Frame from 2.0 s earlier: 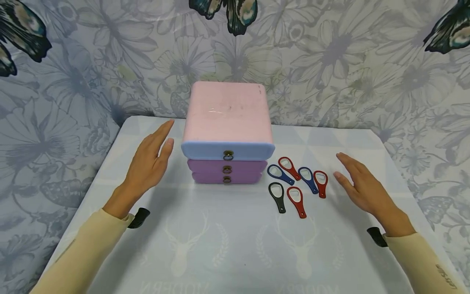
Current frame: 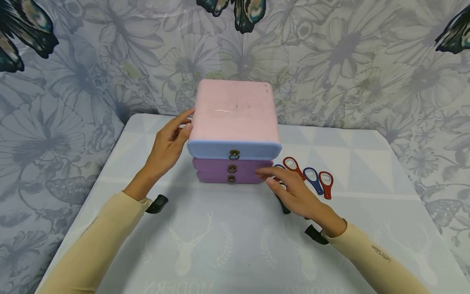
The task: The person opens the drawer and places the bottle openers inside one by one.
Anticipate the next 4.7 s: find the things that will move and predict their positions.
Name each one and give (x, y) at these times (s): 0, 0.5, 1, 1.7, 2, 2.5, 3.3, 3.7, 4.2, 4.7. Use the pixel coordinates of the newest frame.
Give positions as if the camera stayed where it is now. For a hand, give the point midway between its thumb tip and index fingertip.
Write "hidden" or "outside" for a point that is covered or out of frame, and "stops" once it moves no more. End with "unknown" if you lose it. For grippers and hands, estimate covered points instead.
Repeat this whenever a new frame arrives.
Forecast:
light blue drawer: (234, 150) (234, 150) (234, 150) (234, 150) (234, 151) (234, 157) (233, 167) (233, 171) (233, 175) (233, 177)
right hand: (261, 177) (244, 168) (233, 167) (227, 165) (228, 169) (229, 178) (228, 201) (229, 207) (230, 217) (230, 224)

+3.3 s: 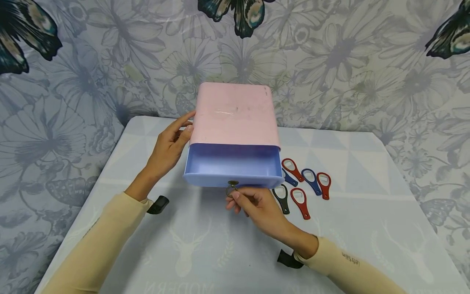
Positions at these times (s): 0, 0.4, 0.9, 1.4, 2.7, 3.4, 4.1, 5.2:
light blue drawer: (234, 167) (234, 171) (233, 175) (234, 177) stops
right hand: (229, 200) (230, 206) (231, 216) (231, 222) (247, 231) (270, 214) (294, 205) (304, 200)

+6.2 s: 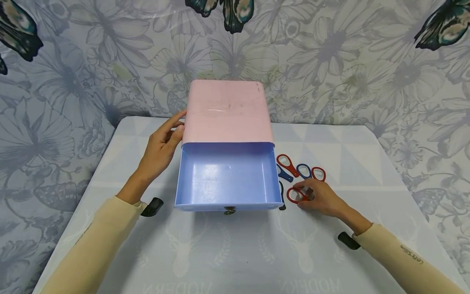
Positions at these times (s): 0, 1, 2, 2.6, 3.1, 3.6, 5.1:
red bottle opener: (299, 196) (304, 182) (290, 167) (259, 167) (233, 170) (212, 172) (211, 163)
right hand: (297, 198) (301, 182) (288, 166) (253, 168) (227, 174) (208, 175) (231, 161)

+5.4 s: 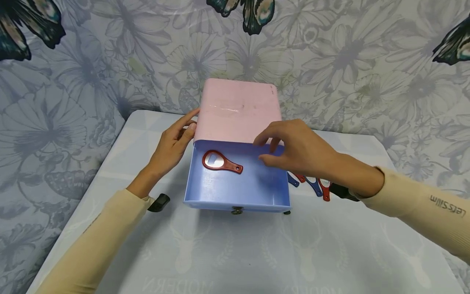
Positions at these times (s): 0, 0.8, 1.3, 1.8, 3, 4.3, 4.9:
black bottle opener: (286, 212) (286, 212) (286, 212) (286, 212) (295, 192) (302, 174) (309, 157)
right hand: (259, 155) (297, 146) (295, 171) (288, 194) (292, 195) (308, 180) (315, 165)

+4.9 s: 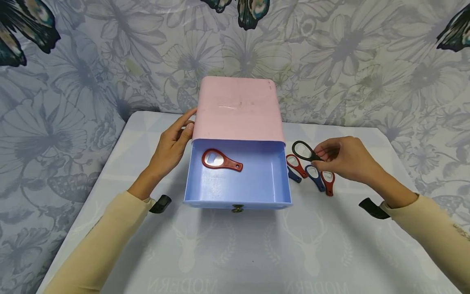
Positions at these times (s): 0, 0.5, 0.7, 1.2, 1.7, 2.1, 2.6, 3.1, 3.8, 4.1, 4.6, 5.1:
black bottle opener: (308, 154) (301, 150) (298, 149) (276, 162) (257, 164) (257, 161) stops
right hand: (316, 161) (311, 157) (308, 157) (284, 168) (264, 170) (264, 166) (265, 165) (264, 171) (257, 232) (247, 249) (235, 226) (235, 223)

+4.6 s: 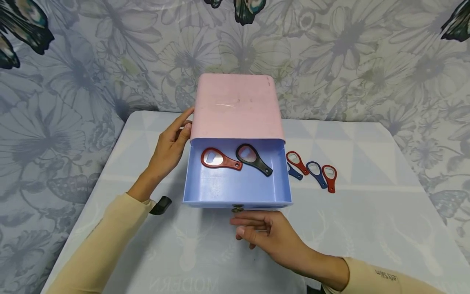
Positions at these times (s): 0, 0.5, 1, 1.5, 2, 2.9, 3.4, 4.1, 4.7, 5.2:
light blue drawer: (237, 175) (237, 174) (238, 170) (238, 160) (237, 152) (237, 144) stops
right hand: (234, 226) (234, 223) (234, 210) (233, 185) (233, 169) (234, 155) (236, 160) (239, 173) stops

